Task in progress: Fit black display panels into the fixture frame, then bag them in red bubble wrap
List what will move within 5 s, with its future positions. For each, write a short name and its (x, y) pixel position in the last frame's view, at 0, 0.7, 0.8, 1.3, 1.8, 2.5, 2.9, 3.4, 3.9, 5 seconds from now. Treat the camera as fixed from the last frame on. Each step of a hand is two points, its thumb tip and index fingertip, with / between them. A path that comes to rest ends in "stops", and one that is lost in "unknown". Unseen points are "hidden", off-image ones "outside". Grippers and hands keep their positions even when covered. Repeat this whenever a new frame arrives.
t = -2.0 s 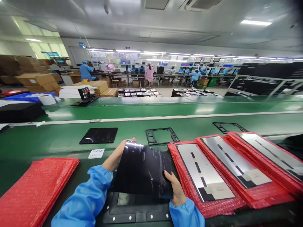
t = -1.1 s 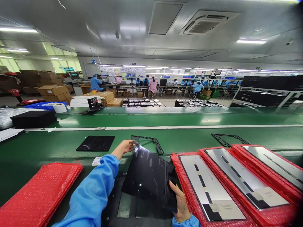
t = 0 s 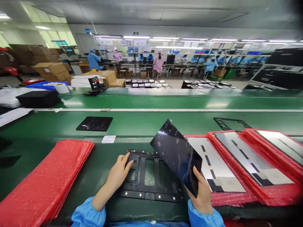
black display panel: (178, 154) (139, 172) (139, 172) (139, 170) (141, 169) (147, 165) (151, 163) (154, 169) (160, 174) (155, 159)
left hand: (132, 161)/(131, 154) (130, 167)/(131, 159) (130, 167)/(131, 160) (130, 167)/(130, 160) (130, 169)/(129, 161) (129, 167)/(129, 161) (131, 186)/(130, 161) (133, 175)/(129, 161) (129, 166)/(131, 159) (128, 168)/(128, 159)
right hand: (192, 166)/(188, 161) (167, 174)/(174, 161) (167, 174)/(174, 161) (167, 174)/(173, 162) (167, 174)/(173, 163) (166, 173)/(167, 162) (166, 188)/(167, 163) (149, 169)/(151, 156) (148, 160)/(152, 151) (177, 177)/(173, 164)

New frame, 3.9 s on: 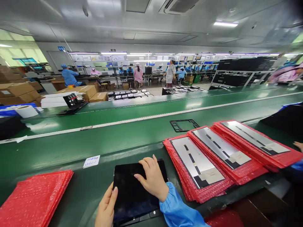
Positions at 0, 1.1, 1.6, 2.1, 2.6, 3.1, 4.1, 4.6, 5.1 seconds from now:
black display panel: (140, 189) (131, 175) (131, 144) (124, 138) (108, 140) stops
black display panel: (195, 160) (195, 160) (194, 159) (193, 158) (186, 158) (150, 180) (141, 167) (144, 166) (144, 160)
thin black plastic frame: (185, 125) (185, 125) (185, 125) (185, 125) (185, 125) (185, 125) (185, 125) (159, 130) (138, 140)
left hand: (116, 187)/(118, 179) (115, 191)/(114, 179) (120, 148)/(118, 144) (113, 132)/(110, 133) (130, 161)/(130, 154) (128, 177)/(134, 172) (138, 131)/(140, 136) (149, 128)/(147, 127) (115, 143)/(118, 141)
right hand: (137, 175)/(139, 164) (166, 184)/(162, 172) (210, 174)/(215, 174) (211, 170)/(218, 170) (217, 165)/(213, 159) unknown

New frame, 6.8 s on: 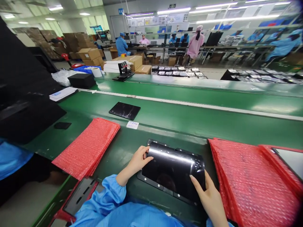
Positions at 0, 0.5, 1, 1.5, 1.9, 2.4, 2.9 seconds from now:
black display panel: (173, 169) (174, 169) (173, 169) (170, 168) stops
left hand: (152, 158)/(152, 149) (151, 157)/(151, 149) (151, 158)/(151, 150) (150, 155)/(150, 149) (149, 173)/(151, 150) (153, 165)/(151, 150) (154, 154)/(157, 150)
right hand: (192, 177)/(200, 167) (192, 177)/(200, 167) (191, 175)/(200, 168) (189, 175)/(192, 164) (188, 186)/(192, 165) (171, 161)/(171, 151) (184, 158)/(183, 152)

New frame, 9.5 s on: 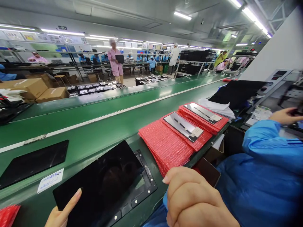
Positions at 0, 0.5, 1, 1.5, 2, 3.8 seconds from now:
black display panel: hidden hidden (111, 187) (114, 179) (118, 174) hidden

